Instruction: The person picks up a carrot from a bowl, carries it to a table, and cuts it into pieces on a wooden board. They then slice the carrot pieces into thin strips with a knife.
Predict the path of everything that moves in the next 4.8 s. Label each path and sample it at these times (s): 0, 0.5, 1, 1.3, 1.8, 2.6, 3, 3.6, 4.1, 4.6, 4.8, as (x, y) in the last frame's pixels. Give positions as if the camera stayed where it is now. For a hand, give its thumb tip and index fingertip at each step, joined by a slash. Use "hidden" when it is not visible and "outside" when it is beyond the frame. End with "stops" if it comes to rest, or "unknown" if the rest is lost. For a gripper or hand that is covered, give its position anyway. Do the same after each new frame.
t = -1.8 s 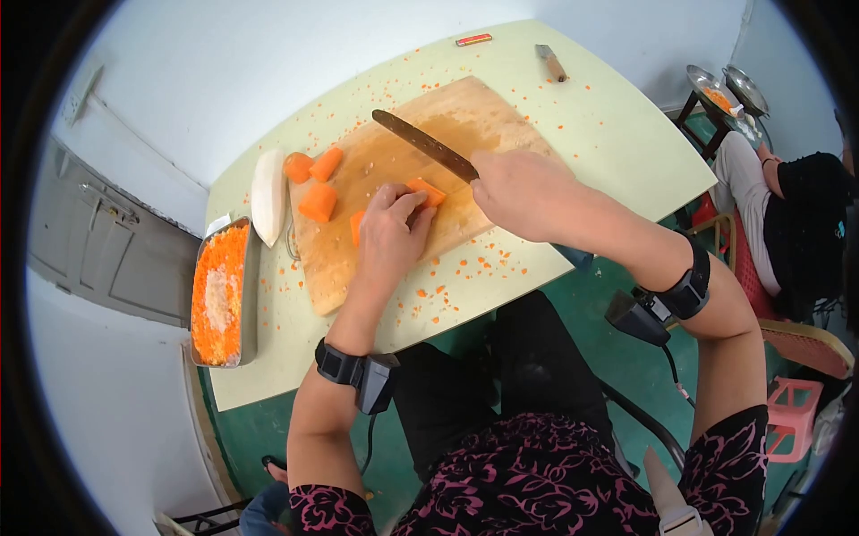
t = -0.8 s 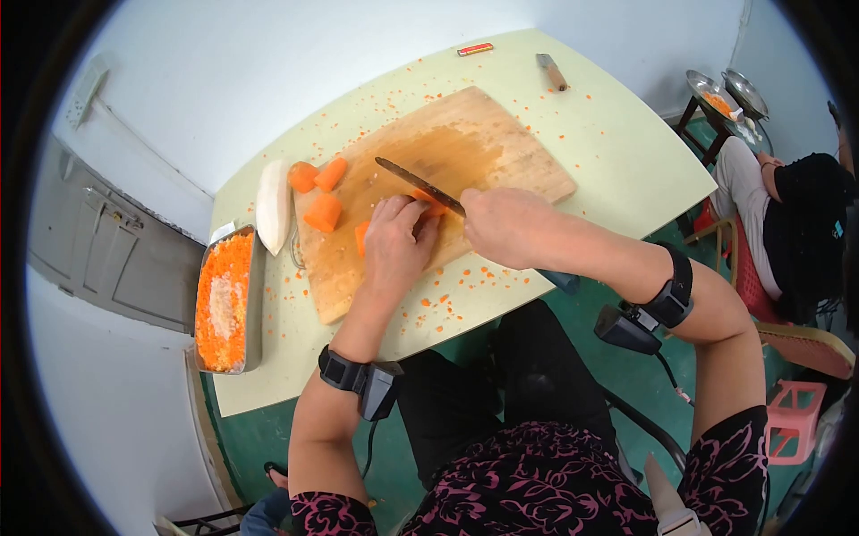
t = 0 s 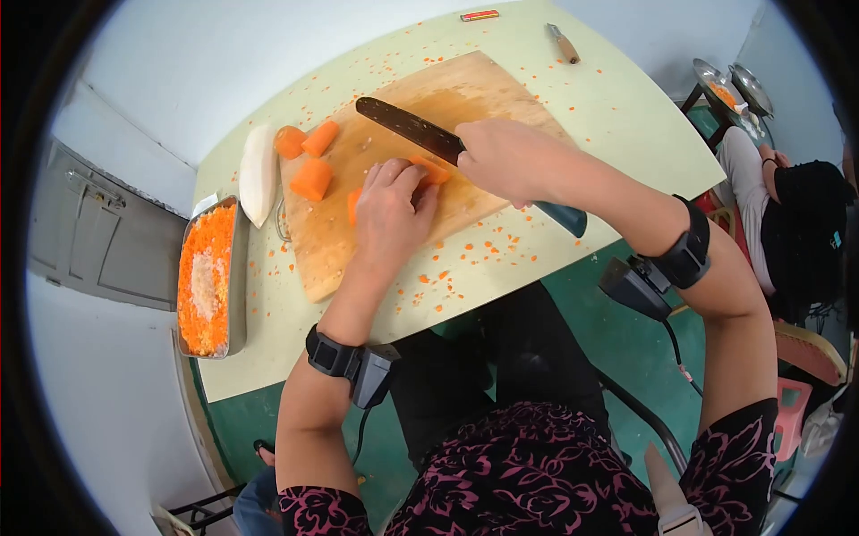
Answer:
black kitchen knife with teal handle: (448, 146) (453, 161) (460, 166) (440, 157) (444, 149) (450, 169) (448, 167) (437, 148) (445, 164) (450, 166) (452, 169)
right hand: (475, 156)/(488, 167) (475, 177)/(491, 179) (487, 179)/(501, 187) (466, 174)/(479, 180) (474, 160)/(490, 173) (476, 182)/(493, 185) (479, 179)/(494, 188) (460, 154)/(470, 161) (469, 175)/(480, 174) (476, 178)/(489, 182) (478, 183)/(491, 181)

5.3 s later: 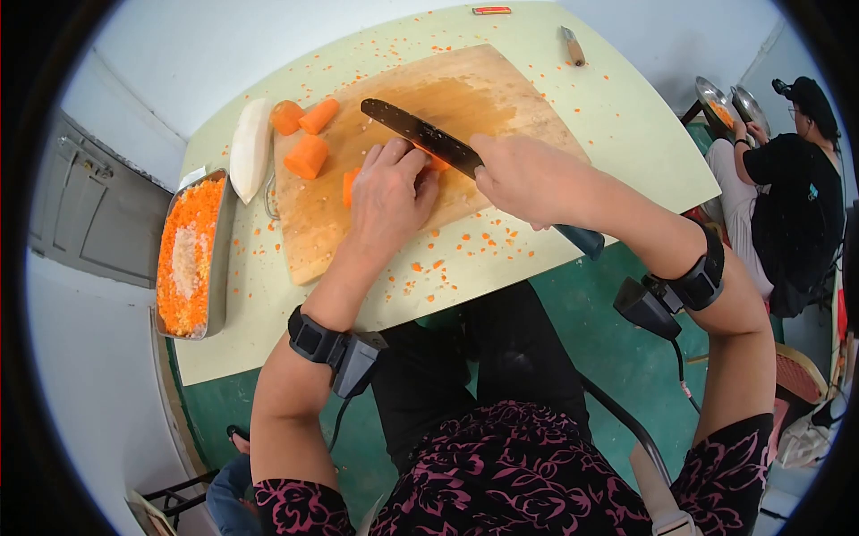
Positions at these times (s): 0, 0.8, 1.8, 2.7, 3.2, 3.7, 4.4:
black kitchen knife with teal handle: (459, 157) (425, 142) (448, 149) (442, 150) (431, 145) (447, 141) (445, 149)
right hand: (486, 173)/(496, 174) (452, 157)/(463, 162) (476, 167)/(481, 165) (471, 165)/(483, 171) (458, 161)/(466, 167) (471, 153)/(488, 166) (473, 166)/(487, 171)

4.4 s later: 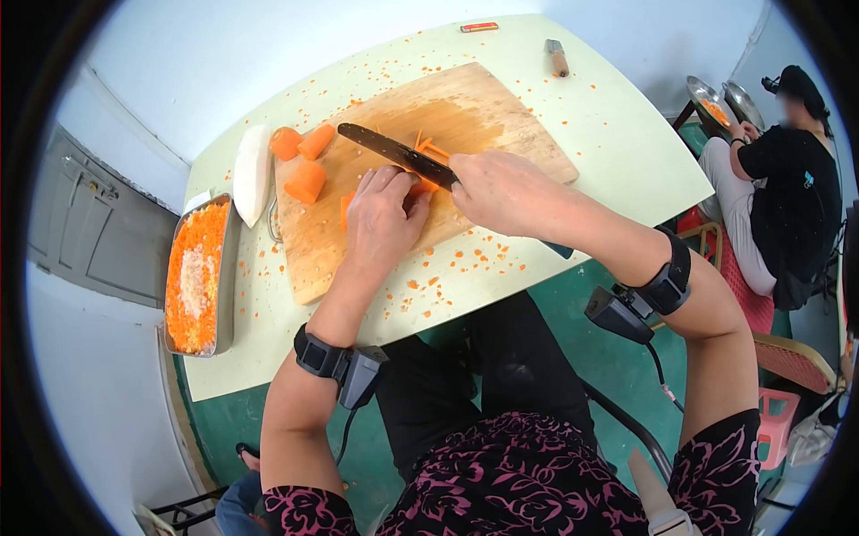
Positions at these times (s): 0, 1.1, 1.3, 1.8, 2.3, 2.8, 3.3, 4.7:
right hand: (461, 187)/(475, 190) (456, 181)/(467, 186) (456, 184)/(462, 188) (451, 171)/(464, 177) (460, 189)/(476, 197) (464, 196)/(471, 199) (459, 189)/(470, 195) (461, 179)/(478, 187)

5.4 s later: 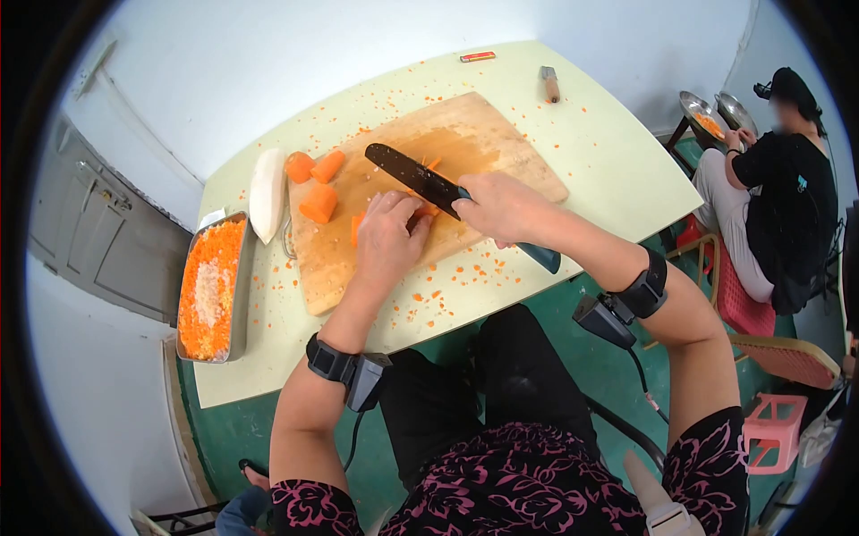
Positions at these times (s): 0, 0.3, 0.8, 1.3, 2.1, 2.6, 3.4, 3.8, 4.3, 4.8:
black kitchen knife with teal handle: (444, 196) (449, 183) (447, 192) (448, 190) (452, 178) (457, 157) (449, 185) (445, 197) (462, 182) (449, 190)
pile of thin carrot strips: (432, 172) (439, 194) (440, 172) (440, 172) (439, 186) (441, 176) stops
right hand: (461, 204)/(475, 213) (468, 193)/(479, 201) (465, 199)/(478, 205) (462, 197)/(476, 201) (471, 186)/(480, 194) (473, 168)/(485, 174) (465, 192)/(477, 192) (462, 204)/(479, 210) (478, 195)/(498, 203) (468, 204)/(486, 209)

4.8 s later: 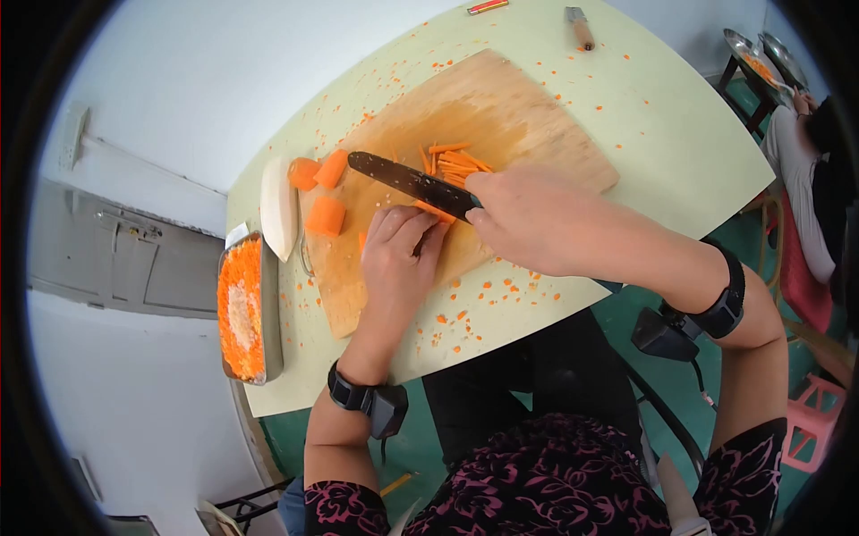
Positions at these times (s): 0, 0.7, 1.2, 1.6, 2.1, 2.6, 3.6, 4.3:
black kitchen knife with teal handle: (454, 201) (455, 212) (458, 214) (448, 216) (430, 209) (428, 197) (427, 217) (412, 204)
right hand: (480, 218)/(506, 218) (480, 227)/(501, 223) (477, 225)/(503, 226) (475, 226)/(504, 230) (455, 217)/(478, 222) (451, 204)/(477, 211) (453, 225)/(476, 230) (443, 213)/(461, 221)

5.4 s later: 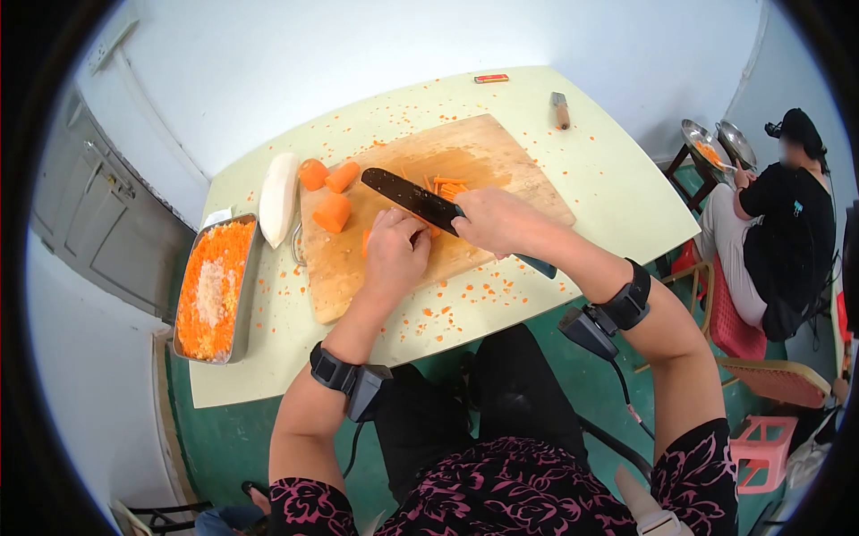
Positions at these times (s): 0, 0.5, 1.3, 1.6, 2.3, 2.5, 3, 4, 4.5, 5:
black kitchen knife with teal handle: (442, 213) (452, 199) (444, 221) (443, 223) (440, 205) (443, 203) (440, 222) (435, 217) (434, 223) (465, 187)
pile of thin carrot strips: (450, 190) (450, 190) (450, 190) (450, 190) (450, 190) (450, 190) (450, 190) (450, 190) (450, 190) (457, 216)
right hand: (460, 219)/(475, 223) (468, 208)/(481, 219) (467, 232)/(473, 242) (466, 235)/(477, 244) (461, 215)/(467, 225) (464, 213)/(469, 221) (460, 233)/(470, 240) (464, 230)/(467, 245) (458, 238)/(468, 246) (473, 194)/(480, 205)

